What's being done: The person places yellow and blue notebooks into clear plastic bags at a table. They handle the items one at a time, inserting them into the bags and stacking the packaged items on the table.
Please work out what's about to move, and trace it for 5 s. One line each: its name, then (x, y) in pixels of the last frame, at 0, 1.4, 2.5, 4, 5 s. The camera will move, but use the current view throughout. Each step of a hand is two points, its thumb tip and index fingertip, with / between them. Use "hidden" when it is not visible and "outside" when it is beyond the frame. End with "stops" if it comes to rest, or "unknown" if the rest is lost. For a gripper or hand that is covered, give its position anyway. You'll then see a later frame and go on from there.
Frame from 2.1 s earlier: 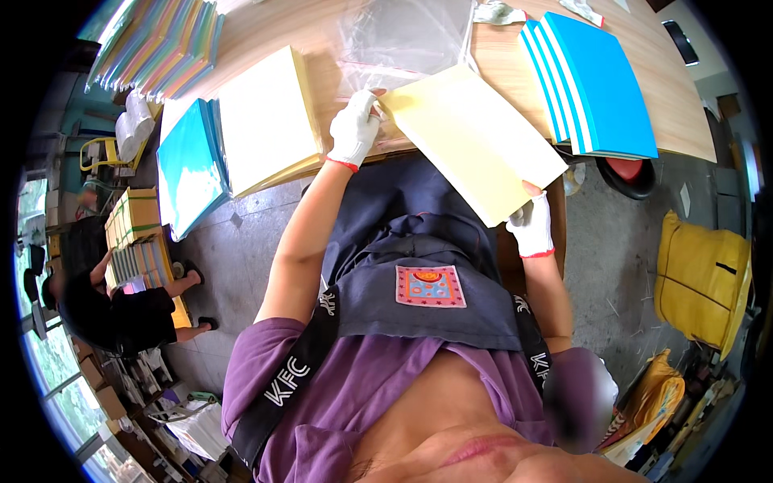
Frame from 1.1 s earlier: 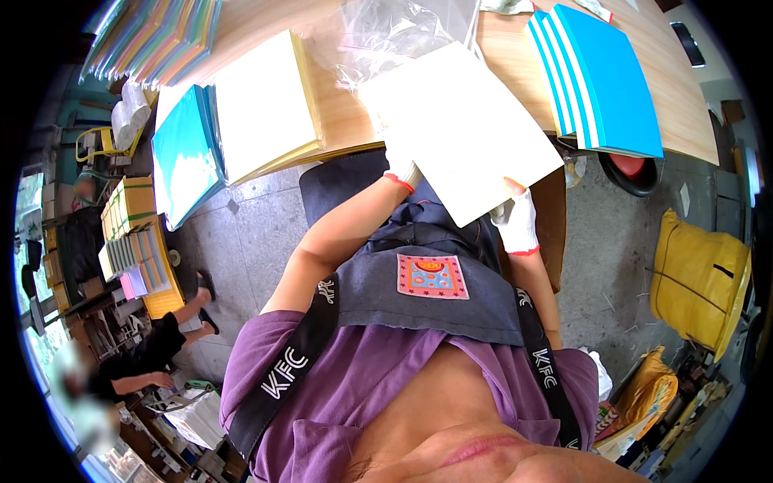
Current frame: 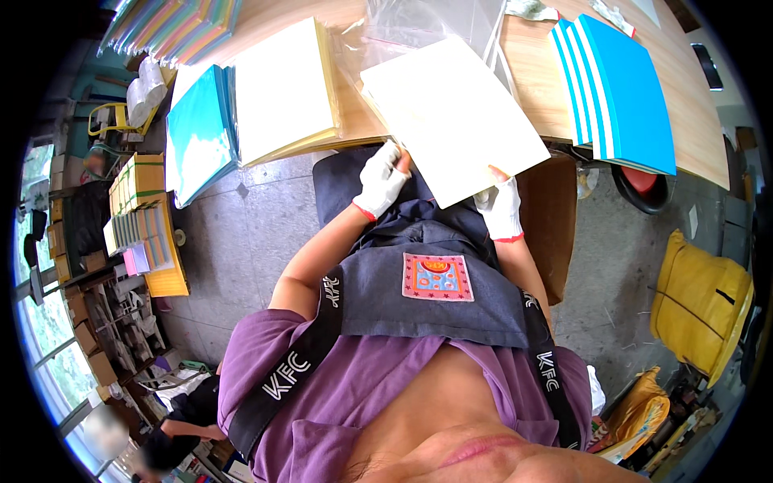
yellow notebook: (453, 117) (456, 79) (464, 85) (453, 108) (268, 92)
clear plastic bag: (429, 78) (458, 89) (464, 99) (453, 108) (268, 92)
left hand: (409, 154)/(405, 156) (416, 171)/(413, 181) (399, 167)/(395, 161) (396, 144)/(402, 150) (231, 149)/(225, 145)
right hand: (492, 166)/(486, 156) (455, 164)/(450, 150) (589, 249)/(589, 248) (508, 160)/(515, 153) (340, 99)/(349, 104)

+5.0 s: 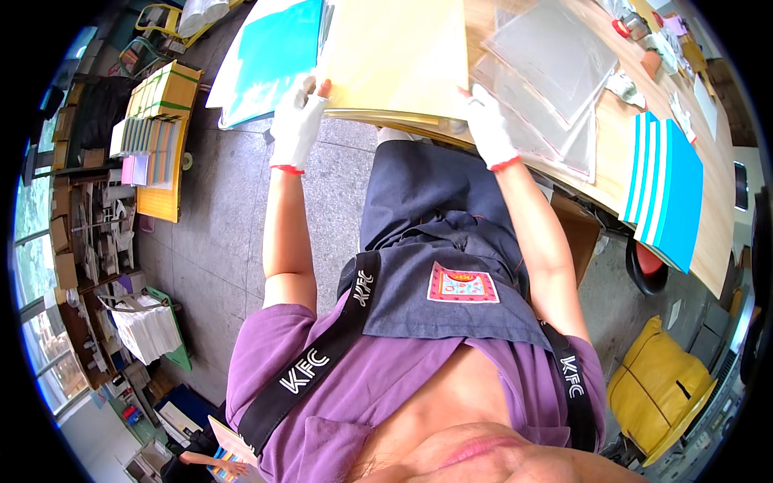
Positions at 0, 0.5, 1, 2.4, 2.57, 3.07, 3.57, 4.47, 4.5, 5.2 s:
blue notebook: (681, 193) (681, 193) (684, 203) (678, 212) (677, 216) (680, 213) (690, 200) (679, 210) (679, 211) (681, 231)
clear plastic bag: (553, 60) (553, 60) (546, 82) hidden hidden hidden (561, 65) (561, 65) (561, 65) hidden
left hand: (330, 87)/(321, 81) (423, 105)/(426, 76) (549, 136)/(556, 115) (544, 73)/(550, 56) (548, 75)/(561, 58) (661, 212)/(660, 211) (677, 199)/(676, 222) (649, 224)/(655, 204) (652, 222)/(654, 204) (654, 235)/(659, 238)
right hand: (458, 92)/(462, 101) (616, 187)/(622, 175) (662, 237)/(675, 239) (668, 233)/(674, 231) (668, 235)/(675, 234) (672, 243)/(680, 237) (680, 248)/(663, 246) (683, 259)/(678, 248) (683, 258)/(677, 248) (664, 236)/(671, 235)

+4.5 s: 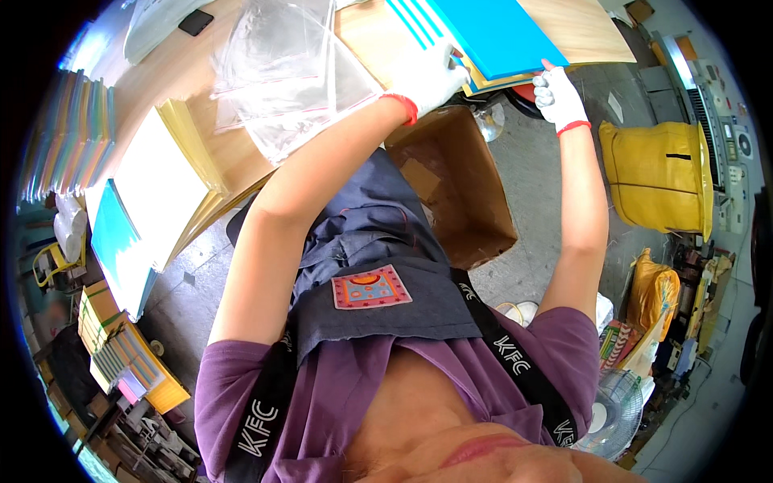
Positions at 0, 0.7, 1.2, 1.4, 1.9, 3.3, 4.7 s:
blue notebook: (498, 30) (496, 45) (485, 39) (485, 37) (473, 40) stops
left hand: (464, 68)/(456, 51) (478, 77)/(492, 72) (464, 87)/(480, 79) (462, 87)/(478, 78) (466, 80)/(486, 77) (463, 70)/(482, 70) (469, 63)/(485, 67)
right hand: (549, 64)/(536, 61) (491, 66)/(502, 57) (501, 64)/(510, 48) (503, 62)/(512, 47) (504, 63)/(516, 50) (495, 74)/(510, 52) (498, 74)/(508, 48)

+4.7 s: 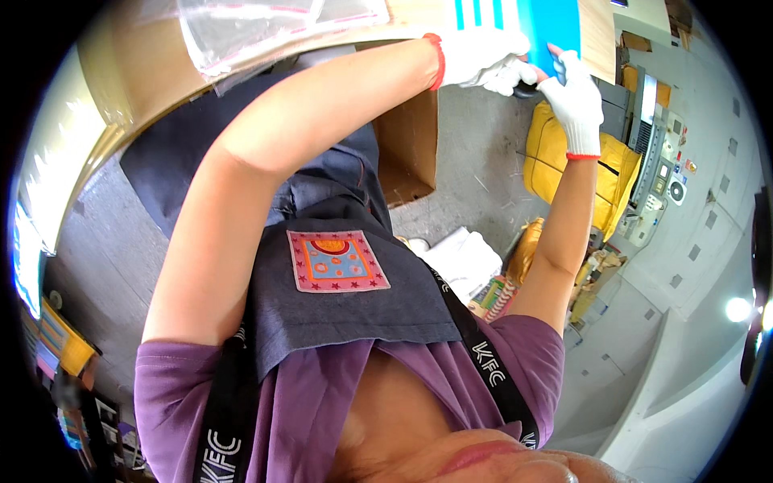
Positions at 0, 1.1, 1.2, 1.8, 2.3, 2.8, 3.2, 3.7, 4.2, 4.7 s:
blue notebook: (551, 29) (519, 7) (453, 31) (347, 44) (319, 30) (303, 31) outside outside outside outside
clear plastic bag: hidden outside outside outside outside outside outside outside (276, 6) (267, 13)
left hand: (522, 47)/(532, 59) (248, 28)/(239, 12) (242, 19)/(236, 7) (189, 39)/(196, 17) (209, 40)/(191, 8) (272, 82)/(278, 80) (271, 109)/(278, 111) (262, 116)/(269, 116) (211, 126)/(218, 130) (200, 133)/(208, 137)
right hand: (532, 67)/(555, 49) (591, 103)/(580, 76) (566, 119)/(543, 83) (445, 76)/(432, 78) (394, 88)/(385, 73) (356, 98)/(353, 82) (325, 54)/(317, 54) (334, 48)/(308, 33) (235, 135)/(242, 122) (438, 85)/(440, 90)

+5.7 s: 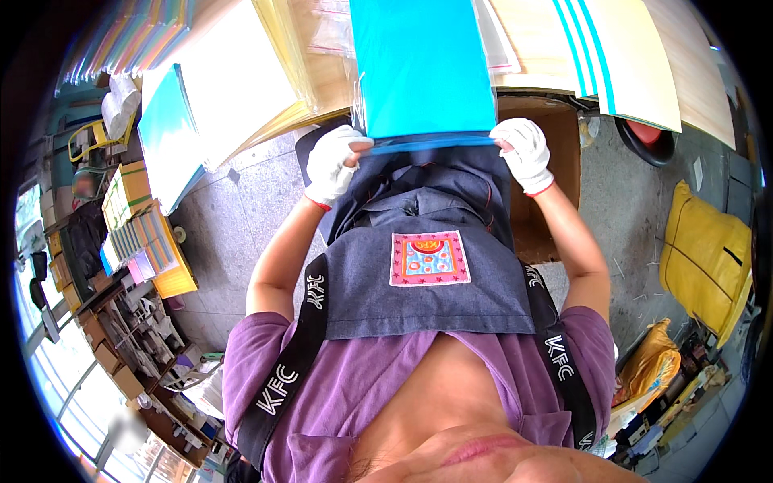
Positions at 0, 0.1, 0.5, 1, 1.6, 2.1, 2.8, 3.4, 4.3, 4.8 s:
blue notebook: (423, 63) (425, 72) (425, 68) (382, 42) (182, 125) (162, 139) stops
clear plastic bag: (423, 66) (425, 72) (425, 68) (382, 42) (182, 125) (162, 139) stops
yellow notebook: (634, 60) (634, 60) (634, 60) (634, 60) (634, 60) (654, 68) (659, 74) (658, 73) (635, 65) (619, 40)
left hand: (368, 154)/(369, 142) (356, 136)/(363, 138) (359, 115)/(368, 120) (306, 117)/(304, 106) (157, 196)/(164, 190) (179, 178)/(164, 172) (424, 174)/(436, 161) (458, 178)/(468, 169) (614, 71)/(619, 84) (557, 88)/(568, 69)
right hand: (495, 138)/(497, 134) (495, 128)/(500, 135) (498, 105)/(495, 105) (469, 70)/(463, 59) (208, 145)/(217, 121) (650, 100)/(662, 96) (655, 115)/(663, 104) (657, 113)/(665, 107) (628, 92)/(643, 80) (671, 106)/(654, 94)

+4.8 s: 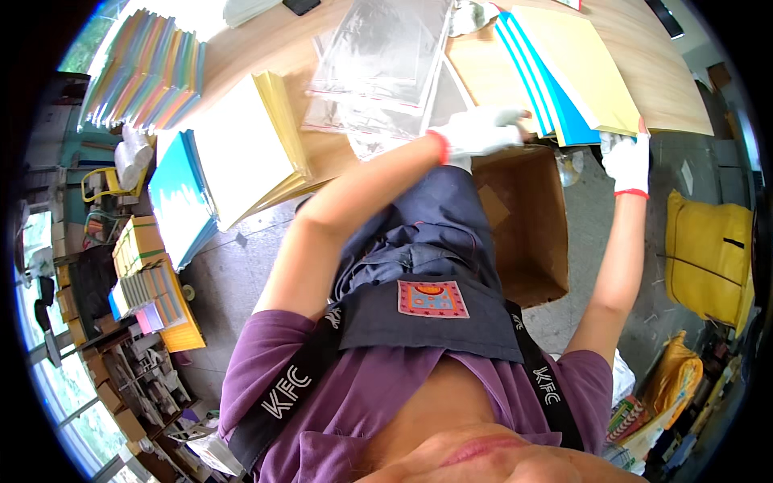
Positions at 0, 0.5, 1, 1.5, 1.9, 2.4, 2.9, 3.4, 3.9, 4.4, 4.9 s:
yellow notebook: (577, 70) (590, 77) (502, 167) (451, 146) (446, 132) (439, 138) (425, 135) (414, 105) (396, 109) (404, 110) (400, 116)
clear plastic bag: (384, 48) (391, 46) (386, 50) (382, 49) (376, 51) (379, 58) (387, 74) (413, 98) (402, 119) (408, 121) (404, 127)
left hand: (519, 136)/(529, 115) (353, 70)/(357, 72) (372, 115)/(374, 110) (342, 115)/(344, 103) (345, 119)/(349, 98) (358, 140)/(358, 114) (407, 156)/(414, 151) (424, 199)/(431, 198) (375, 195)/(381, 200) (368, 199)/(375, 205) (366, 187)/(379, 172)
right hand: (634, 119)/(618, 112) (627, 128)/(625, 116) (583, 205)/(557, 181) (517, 174)/(501, 161) (507, 168)/(493, 160) (500, 178)/(486, 171) (479, 178)/(469, 168) (439, 161)/(432, 157) (408, 198)/(403, 189) (415, 195)/(412, 199) (518, 188)/(521, 167)

